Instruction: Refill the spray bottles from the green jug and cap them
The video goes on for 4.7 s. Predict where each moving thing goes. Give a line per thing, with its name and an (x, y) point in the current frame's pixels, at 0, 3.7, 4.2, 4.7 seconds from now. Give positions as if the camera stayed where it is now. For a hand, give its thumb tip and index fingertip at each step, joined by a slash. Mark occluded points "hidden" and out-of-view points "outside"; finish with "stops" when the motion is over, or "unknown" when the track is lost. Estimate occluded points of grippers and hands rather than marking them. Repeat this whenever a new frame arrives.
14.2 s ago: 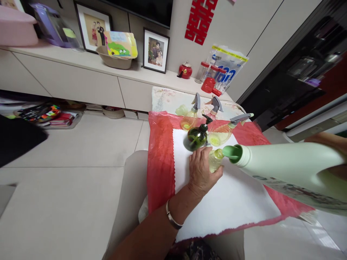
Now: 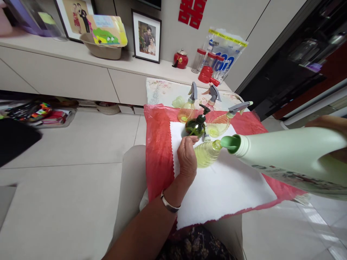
left hand: (188, 139)/(197, 139) (219, 155)/(213, 141) (218, 156)/(213, 140) (209, 147)/(201, 136)

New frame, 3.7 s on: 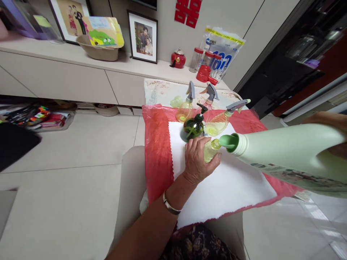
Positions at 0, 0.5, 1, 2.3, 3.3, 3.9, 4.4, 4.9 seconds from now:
clear yellow ribbed bottle: (211, 150) (210, 150) (200, 148) (205, 146) (202, 150) stops
gray and green trigger spray head: hidden hidden (206, 133) (206, 133) (202, 131) (242, 139) outside (244, 130)
left hand: (217, 153)/(211, 139) (217, 155)/(211, 139) (208, 146)/(199, 136) (213, 152)/(205, 140) (209, 158)/(201, 140) (211, 160)/(201, 141) (212, 161)/(202, 142) (213, 163)/(203, 141)

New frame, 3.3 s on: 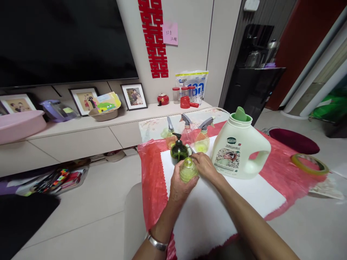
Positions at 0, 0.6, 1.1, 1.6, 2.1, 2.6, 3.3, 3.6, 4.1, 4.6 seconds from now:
gray and green trigger spray head: (190, 151) (211, 151) (248, 130) (199, 146) (196, 157) (193, 157) (191, 158) stops
right hand: (190, 159)/(193, 157) (210, 159)/(205, 157) (222, 139)/(225, 134) (193, 156)/(193, 153) (189, 165)/(196, 155) (190, 163)/(189, 149) (189, 162)/(187, 144) (189, 164)/(187, 147) (191, 165)/(192, 149) (191, 165)/(188, 158)

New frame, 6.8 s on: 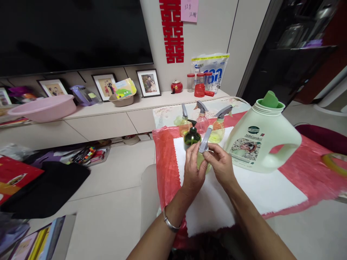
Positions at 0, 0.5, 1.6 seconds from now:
left hand: (207, 158)/(201, 143) (207, 158)/(201, 143) (209, 166)/(201, 148)

